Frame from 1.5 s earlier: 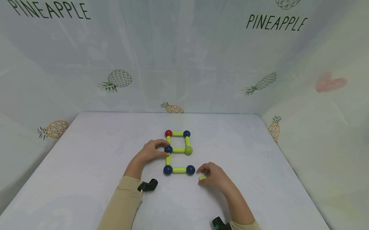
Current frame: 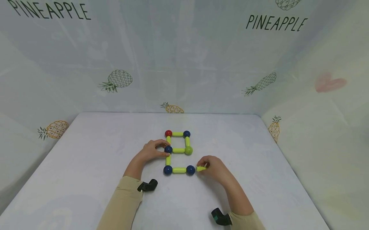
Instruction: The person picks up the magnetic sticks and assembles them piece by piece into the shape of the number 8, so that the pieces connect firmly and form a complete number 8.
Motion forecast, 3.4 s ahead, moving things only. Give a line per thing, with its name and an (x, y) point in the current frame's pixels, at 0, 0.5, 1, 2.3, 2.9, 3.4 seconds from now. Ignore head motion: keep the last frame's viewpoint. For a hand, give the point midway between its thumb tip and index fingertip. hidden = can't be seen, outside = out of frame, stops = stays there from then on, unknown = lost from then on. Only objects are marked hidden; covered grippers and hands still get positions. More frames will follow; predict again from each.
lime green magnetic stick: (202, 169) (196, 160) (192, 155) (190, 158) stops
right hand: (199, 173) (193, 163) (191, 157) stops

